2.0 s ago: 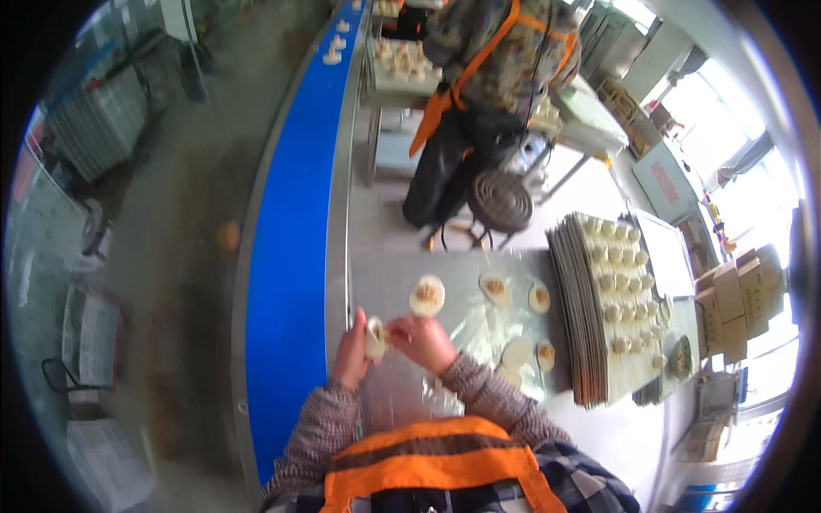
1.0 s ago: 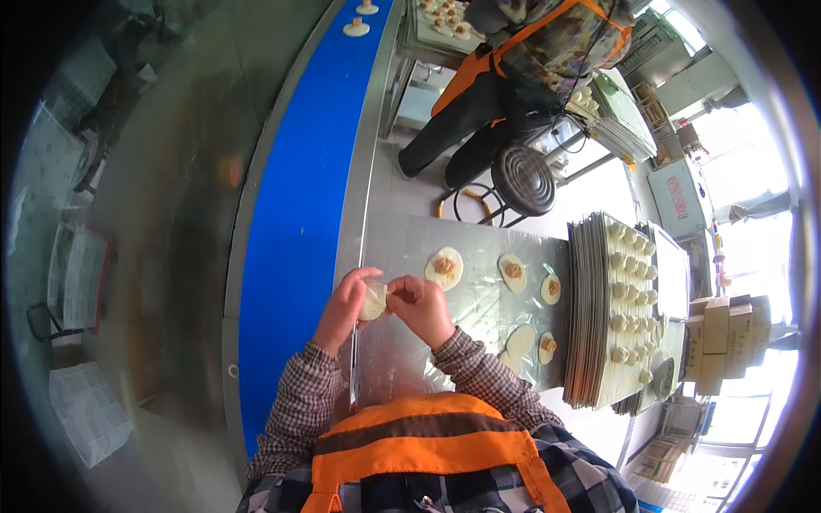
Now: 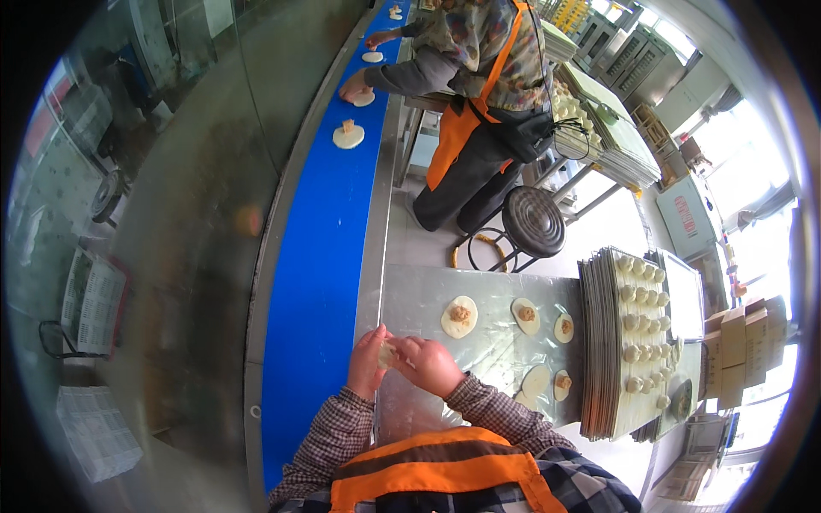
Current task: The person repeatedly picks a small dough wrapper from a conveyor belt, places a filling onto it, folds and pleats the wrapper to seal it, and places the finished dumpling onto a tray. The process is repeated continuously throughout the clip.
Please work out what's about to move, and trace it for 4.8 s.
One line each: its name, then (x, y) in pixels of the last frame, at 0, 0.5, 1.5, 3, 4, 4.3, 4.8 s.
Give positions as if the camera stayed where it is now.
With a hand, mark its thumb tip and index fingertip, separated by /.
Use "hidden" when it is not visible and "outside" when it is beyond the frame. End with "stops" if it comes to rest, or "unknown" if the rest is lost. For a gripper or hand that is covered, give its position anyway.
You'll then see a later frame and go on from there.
pleated dumpling: (386, 354) (393, 373) (539, 337) (564, 297) stops
dough wrapper with filling: (348, 135) (348, 135) (314, 300) (378, 424) (465, 350) (452, 359) (420, 363)
lump of meat filling: (348, 126) (348, 126) hidden (389, 429) (437, 350) (430, 355) (419, 362)
left hand: (376, 326)/(388, 336) (393, 344)/(403, 355) (298, 279)/(289, 274) (347, 442)/(327, 431) (417, 354)/(409, 333) (428, 365)/(434, 333) (407, 358)/(413, 347)
right hand: (396, 362)/(397, 350) (400, 376)/(397, 367) (530, 338)/(543, 329) (405, 386)/(393, 355) (462, 336)/(452, 331) (435, 349)/(430, 338) (416, 355)/(417, 343)

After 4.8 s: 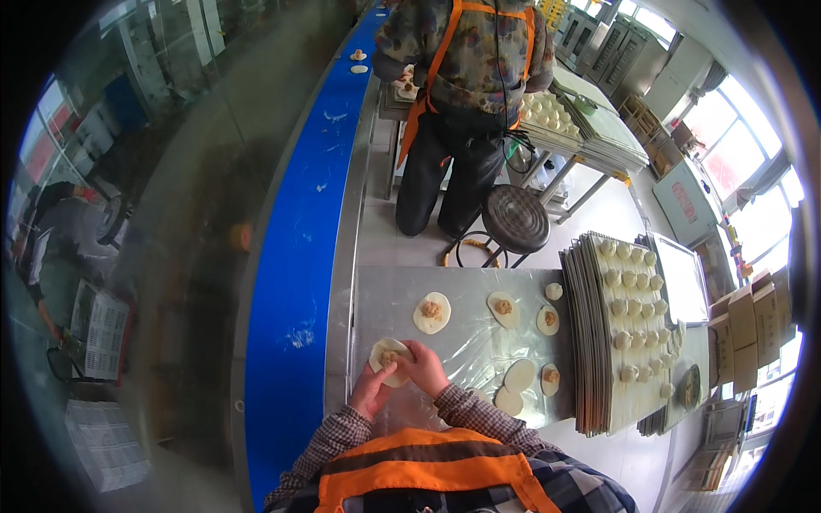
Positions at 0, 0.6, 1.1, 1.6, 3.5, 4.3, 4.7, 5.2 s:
dough wrapper with filling: (390, 360) (379, 372) (382, 378) (391, 373) (383, 376) stops
lump of meat filling: (389, 359) (376, 370) (384, 375) (393, 372) (383, 377) stops
round dough wrapper: (359, 69) (359, 69) (359, 69) (359, 69) (274, 314) (206, 386) (268, 425) (373, 398)
dough wrapper with filling: (358, 55) (358, 55) (358, 55) (358, 55) (358, 55) (254, 362) (268, 412) (456, 299)
left hand: (385, 359)/(393, 348) (384, 372)/(383, 355) (393, 382)/(394, 368) (396, 377)/(398, 365) (303, 327)/(288, 325) (267, 394)/(259, 392) (292, 435)/(270, 428) (326, 406)/(332, 391)
right hand: (394, 356)/(397, 345) (393, 359)/(394, 357) (399, 369)/(397, 359) (406, 367)/(406, 364) (365, 302)/(367, 296) (286, 353)/(281, 333) (280, 416)/(277, 405) (445, 299)/(453, 294)

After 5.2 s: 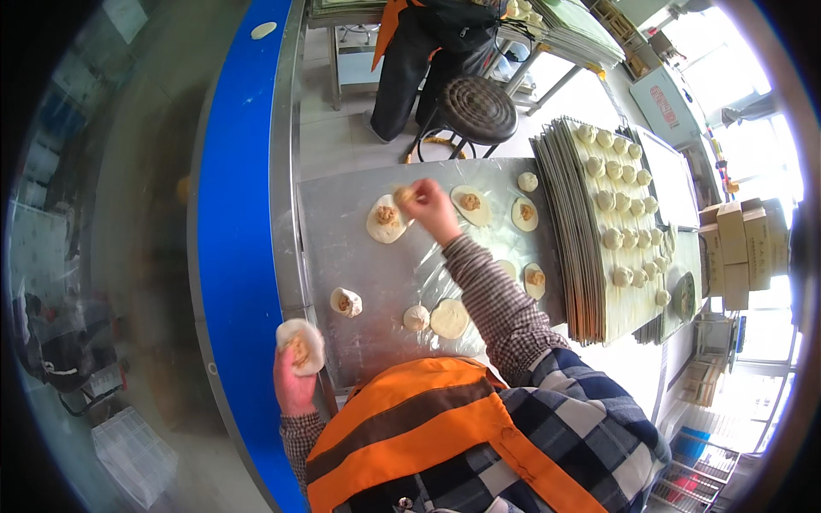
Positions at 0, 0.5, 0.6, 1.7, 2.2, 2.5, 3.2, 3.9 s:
round dough wrapper: (300, 346) (375, 302) (380, 300) (356, 275) (333, 267) (352, 278) (399, 260) (399, 260)
dough wrapper with filling: (407, 199) (425, 202) stops
plain dough wrapper: (263, 29) (263, 29) (263, 29) (263, 29) (263, 29) (263, 29) (267, 383) (461, 272)
left hand: (287, 349)/(291, 330) (355, 297)/(366, 283) (365, 294)/(374, 280) (356, 265)/(361, 255) (331, 258)/(340, 250) (341, 281)/(334, 255) (262, 378)/(258, 375) (235, 168)/(221, 167)
right hand: (398, 201)/(407, 194) (431, 233)/(431, 224) (417, 257)/(411, 253) (368, 259)/(364, 252) (343, 257)/(344, 251) (362, 262)/(362, 258) (398, 292)/(392, 266) (482, 271)/(489, 253)

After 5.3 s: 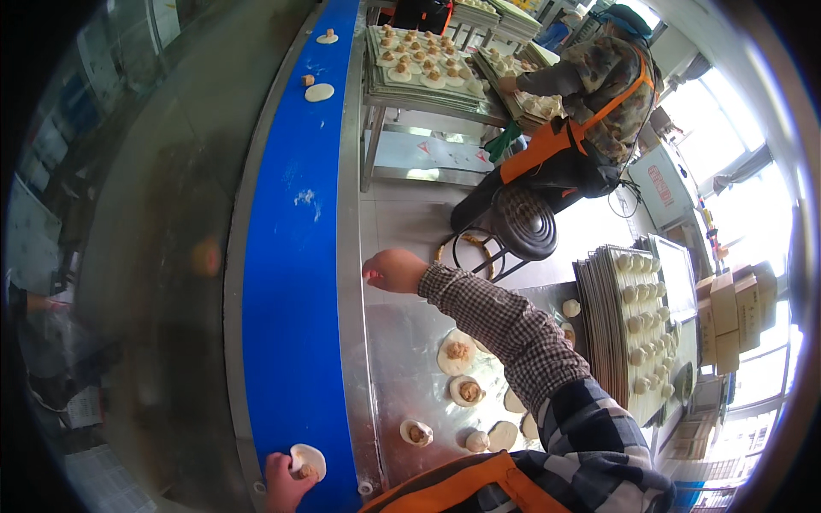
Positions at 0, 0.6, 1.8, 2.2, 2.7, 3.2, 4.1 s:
dough wrapper with filling: (307, 463) (309, 472) (292, 445) (315, 471) (332, 484) (408, 379) (394, 380)
dough wrapper with filling: (319, 92) (319, 92) (319, 92) (292, 358) (328, 445) (411, 334) (413, 332)
filled dough dumpling: (327, 37) (327, 37) (327, 37) (327, 37) (327, 37) (327, 37) (245, 491)
left hand: (315, 478)/(293, 465) (288, 463)/(289, 442) (314, 462)/(302, 440) (326, 482)/(309, 458) (327, 485)/(311, 462) (400, 378)/(397, 364) (299, 439)/(280, 421)
right hand: (371, 281)/(367, 276) (371, 269)/(364, 264) (273, 272)/(261, 255) (283, 356)/(278, 326) (309, 439)/(302, 416) (418, 332)/(419, 309) (312, 362)/(305, 348)

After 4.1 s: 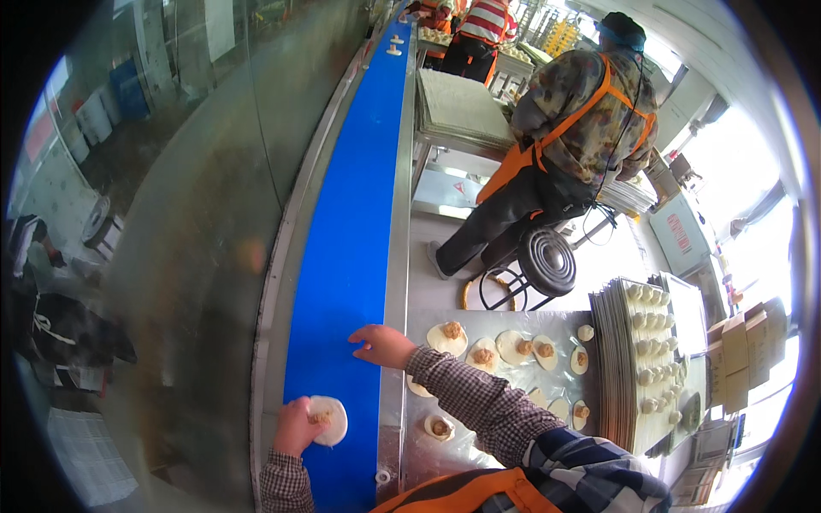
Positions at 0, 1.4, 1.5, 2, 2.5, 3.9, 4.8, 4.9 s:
filled dough dumpling: (326, 419) (404, 392) (404, 394) (419, 423) (425, 421) (417, 401) (425, 405) (426, 406)
left hand: (329, 428)/(312, 410) (410, 385)/(403, 369) (407, 387)/(400, 370) (418, 415)/(415, 405) (430, 412)/(428, 401) (430, 403)/(429, 391) (411, 386)/(433, 395) (412, 383)/(438, 400)
right hand: (358, 354)/(352, 341) (422, 377)/(419, 369) (426, 382)/(426, 375) (430, 408)/(429, 400) (444, 405)/(441, 397) (448, 400)/(447, 398) (450, 411)/(449, 401) (450, 411)/(450, 400)

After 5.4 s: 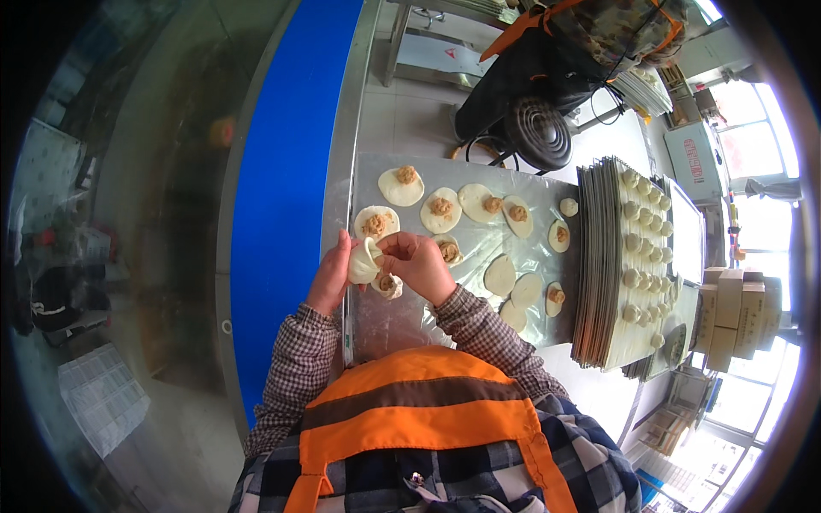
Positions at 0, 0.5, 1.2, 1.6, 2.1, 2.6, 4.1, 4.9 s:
filled dough dumpling: (364, 260) (367, 259) (373, 254) (376, 254) (453, 264) (632, 355) (618, 351) (618, 351)
round dough wrapper: hidden hidden hidden hidden hidden hidden (322, 7) (301, 85)
left hand: (342, 232)/(370, 241) (358, 238)/(374, 243) (364, 227)/(376, 231) (357, 219)/(377, 227) (438, 225)/(454, 237) (560, 274)/(562, 289) (284, 114)/(288, 118) (296, 92)/(281, 97)
right hand: (378, 260)/(378, 252) (385, 257)/(385, 243) (391, 258)/(393, 248) (388, 263)/(389, 251) (469, 289)/(482, 258) (617, 355)/(630, 350) (443, 253)/(442, 246) (460, 293)/(461, 285)

